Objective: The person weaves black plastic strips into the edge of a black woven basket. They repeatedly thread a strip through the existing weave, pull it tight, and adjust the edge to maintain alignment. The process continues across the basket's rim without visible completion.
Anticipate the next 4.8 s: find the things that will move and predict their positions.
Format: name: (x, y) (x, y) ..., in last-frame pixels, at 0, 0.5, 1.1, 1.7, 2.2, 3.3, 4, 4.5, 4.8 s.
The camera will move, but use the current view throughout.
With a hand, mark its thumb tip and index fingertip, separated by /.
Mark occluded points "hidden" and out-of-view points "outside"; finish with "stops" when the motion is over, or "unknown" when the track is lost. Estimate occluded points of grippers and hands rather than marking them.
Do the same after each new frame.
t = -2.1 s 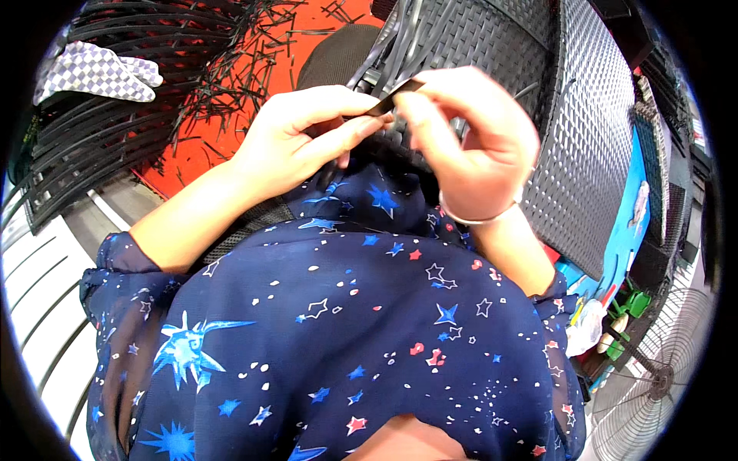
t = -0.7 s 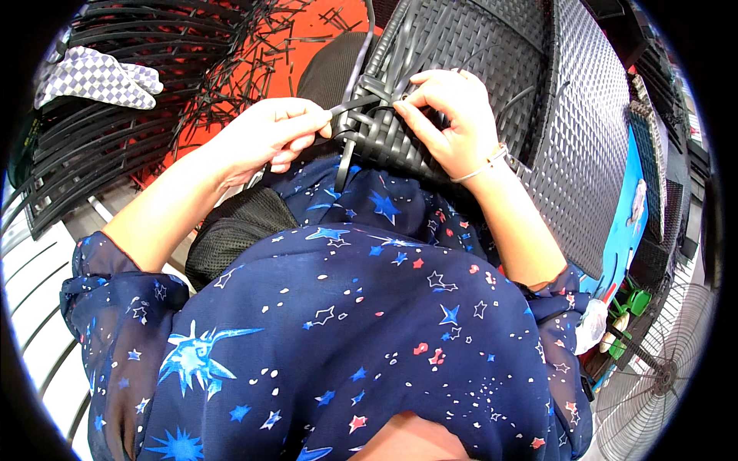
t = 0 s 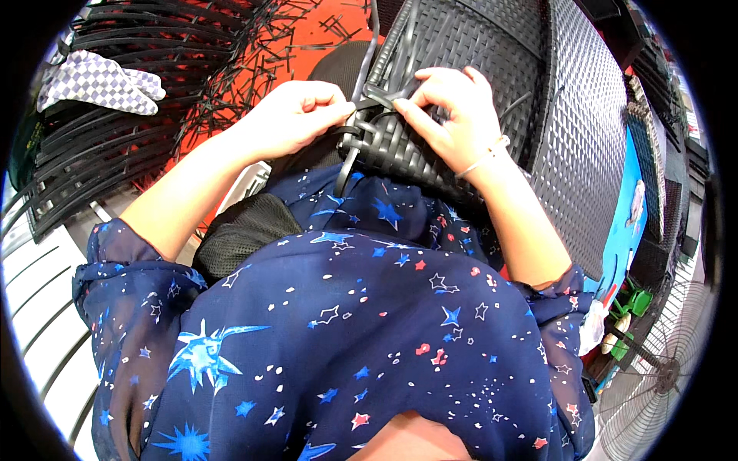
black woven basket panel: (511, 98) (489, 144) (498, 139) (502, 109) (499, 104) (503, 102) stops
black plastic strip: (360, 106) (386, 101) (402, 100) (413, 71) (441, 24) hidden hidden hidden hidden
black plastic strip: (367, 60) hidden hidden hidden hidden (389, 69) (359, 140) (285, 104) (270, 161)
left hand: (350, 109)/(336, 128) (368, 105)/(350, 121) (390, 103)/(381, 109) (370, 77)/(378, 94) (375, 88)/(381, 88) (387, 48)/(391, 52) (346, 147)/(338, 168) (131, 67)/(175, 49) (287, 91)/(289, 104)
right hand: (401, 106)/(417, 104) (413, 101)/(411, 91) (424, 95)/(423, 88) (437, 47)/(437, 40) outside (405, 81)/(410, 81) stops

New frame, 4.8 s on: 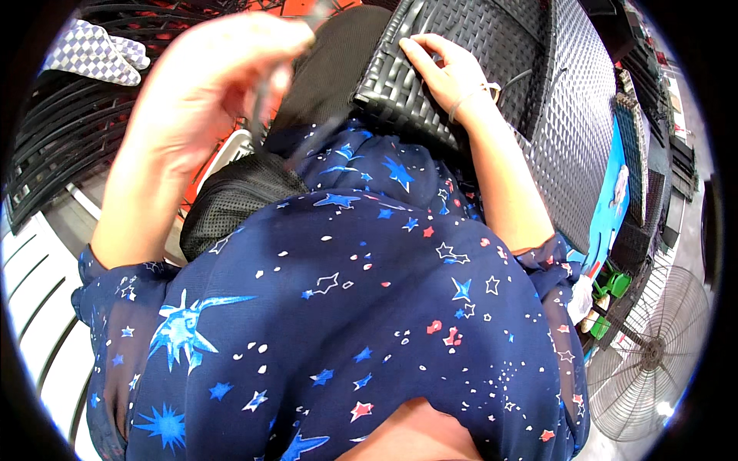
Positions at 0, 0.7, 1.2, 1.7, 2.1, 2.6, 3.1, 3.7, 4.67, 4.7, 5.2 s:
black woven basket panel: (507, 75) (510, 75) (508, 73) (514, 67) (515, 63) (510, 58) (510, 62) (512, 62) (512, 43) (513, 43) (498, 92)
black plastic strip: (261, 109) (330, 143) (327, 142) (327, 119) (333, 169) (342, 178) (333, 162) (324, 161) (347, 154) (348, 156) (406, 53)
left hand: (286, 33)/(285, 50) (360, 98)/(351, 110) (362, 95)/(335, 102) (368, 83)/(350, 92) (375, 106)/(364, 119) (372, 104)/(354, 114) (362, 104)/(350, 109) (369, 111)/(346, 109) (382, 90)/(360, 89) (382, 91)/(360, 90) (376, 71)/(365, 90)
right hand: (401, 46)/(406, 43) (404, 50)/(409, 45) (404, 51)/(411, 45) (411, 53)/(417, 23) (410, 91)/(403, 75) (410, 93)/(402, 76) (405, 91)/(398, 74) (415, 97)/(407, 81) (404, 81)/(421, 85) (404, 81)/(419, 83) (436, 19)/(437, 16)

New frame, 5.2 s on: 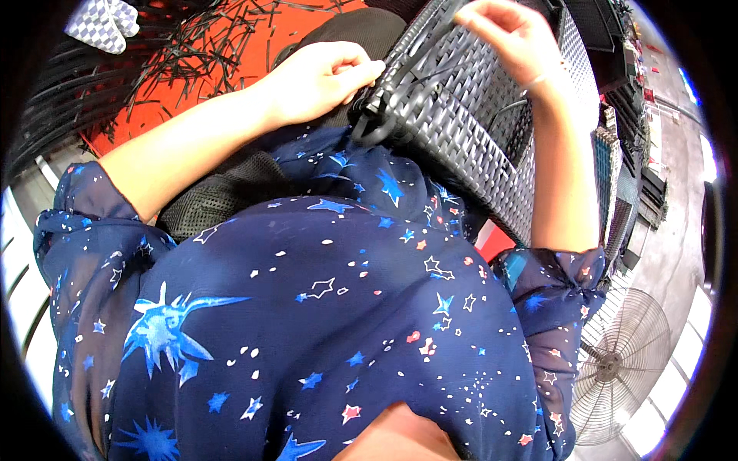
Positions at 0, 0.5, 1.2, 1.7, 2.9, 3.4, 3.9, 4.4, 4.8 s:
black woven basket panel: (496, 115) (490, 97) (518, 120) (518, 122) (518, 109) (537, 100) (514, 109) (495, 143) (501, 145)
black plastic strip: (415, 60) (445, 25) (436, 27) (437, 38) hidden (458, 43) stops
black plastic strip: hidden hidden (416, 8) (423, 29) hidden (438, 34) (407, 28) (384, 25) (370, 24)
left hand: (383, 72)/(367, 89) (374, 84)/(366, 85) (400, 40)/(399, 48) (407, 40)/(393, 48) (420, 45)/(388, 54) (422, 61)/(407, 16) (440, 12)/(414, 30) (426, 1)/(422, 14) outside/(416, 1)
right hand: (455, 34)/(455, 30) outside (408, 61)/(415, 65) (413, 49)/(416, 65) (429, 85)/(427, 90) (416, 88)/(416, 96) (404, 79)/(405, 88) (410, 74)/(410, 85) (415, 76)/(416, 82)

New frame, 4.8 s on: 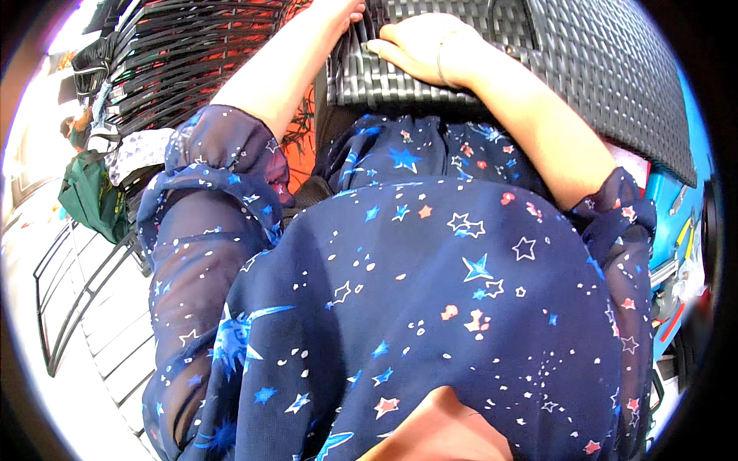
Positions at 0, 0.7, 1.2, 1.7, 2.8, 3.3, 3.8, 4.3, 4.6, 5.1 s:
black woven basket panel: (519, 35) (515, 36) (535, 46) (546, 58) (549, 31) (516, 155) (518, 122) (520, 84) (528, 0) (540, 12)
black plastic strip: outside outside outside outside outside (439, 90) (436, 59) (413, 3) (424, 4) (427, 57)
black plastic strip: (356, 29) hidden hidden (365, 32) (422, 69) (417, 107) (412, 76) (404, 62) (411, 61) (411, 71)
left hand: outside (370, 32)/(360, 27) (363, 20)/(372, 29) (366, 4)/(360, 27) (419, 25)/(426, 57) (414, 41)/(421, 77) (414, 24)/(415, 51) (413, 25)/(400, 43) (419, 21)/(411, 34) (423, 28)/(404, 50)
right hand: (377, 46)/(402, 45) (386, 46)/(406, 44) (384, 47)/(408, 54) (378, 60)/(410, 51) (433, 82)/(428, 96) (433, 83)/(448, 99) (434, 33)/(446, 49) (463, 16)/(479, 27) (443, 57)/(426, 43) (442, 48)/(433, 38)

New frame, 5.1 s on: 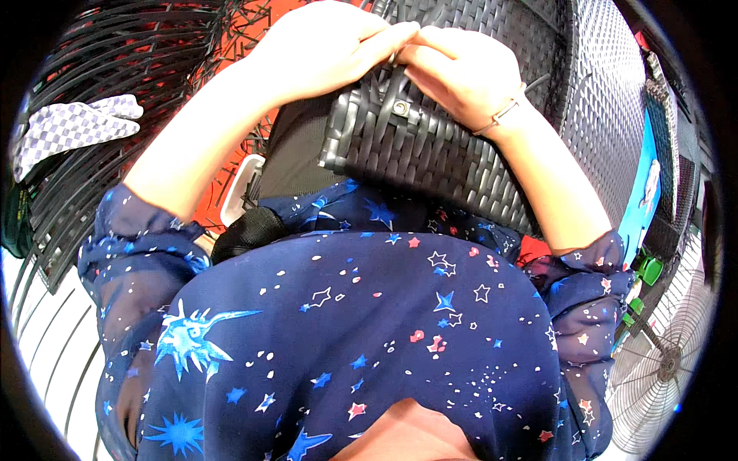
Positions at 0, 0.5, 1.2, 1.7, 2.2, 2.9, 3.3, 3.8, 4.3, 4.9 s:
black woven basket panel: (530, 69) (486, 134) (477, 194) (466, 212) (467, 201) (471, 193) (469, 191) (467, 200) (453, 200) (448, 199)
black plastic strip: (394, 71) (399, 69) (386, 117) (372, 134) (395, 121) (383, 114) (375, 116) (377, 124) (370, 130) (340, 123)
black plastic strip: (375, 83) (291, 28) (308, 53) (330, 63) (298, 73) (262, 77) (246, 106) (254, 109) (242, 108) (275, 84)
left hand: (407, 45)/(372, 57) (341, 118)/(347, 99) (348, 161)/(373, 153) (343, 181)/(367, 175) (340, 186)/(374, 174) (334, 174)/(366, 160) (329, 184)/(361, 173) (334, 189)/(367, 178) (318, 191)/(353, 180) (324, 187)/(344, 173)
right hand: (414, 67)/(411, 55) (427, 30)/(427, 19) (389, 109)/(391, 126) (355, 145)/(367, 160) (369, 137)/(363, 152) (381, 116)/(381, 129) (360, 127)/(368, 147) (359, 128)/(383, 147) (367, 146)/(369, 157) (342, 142)/(348, 151)

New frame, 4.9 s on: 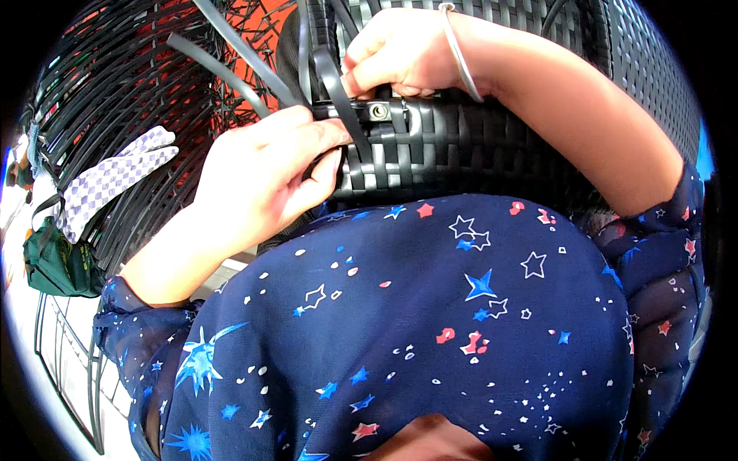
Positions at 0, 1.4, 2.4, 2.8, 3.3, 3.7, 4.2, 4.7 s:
black woven basket panel: (496, 133) (511, 132) (516, 126) (497, 124) (487, 121) (490, 119) (493, 122) (485, 112)
black plastic strip: (329, 75) (388, 65) (377, 53) (364, 55) (385, 53) (384, 47) (371, 52) (364, 52)
black plastic strip: (225, 71) (219, 116) (190, 105) (168, 88) (189, 173) (188, 175) (190, 175) (188, 168)
left hand: (330, 153)/(345, 131) (337, 154)/(368, 128) (326, 140)/(349, 111) (281, 146)/(316, 119) (315, 178)/(333, 157) (319, 175)/(334, 154) (323, 172)/(336, 153) (318, 168)/(329, 145)
right hand: (343, 95)/(360, 101) (354, 90)/(365, 107) (375, 74)/(383, 83) (366, 79)/(379, 87) (369, 73)/(376, 89) (360, 57)/(368, 74) (346, 72)/(362, 95) (338, 81)/(355, 95)

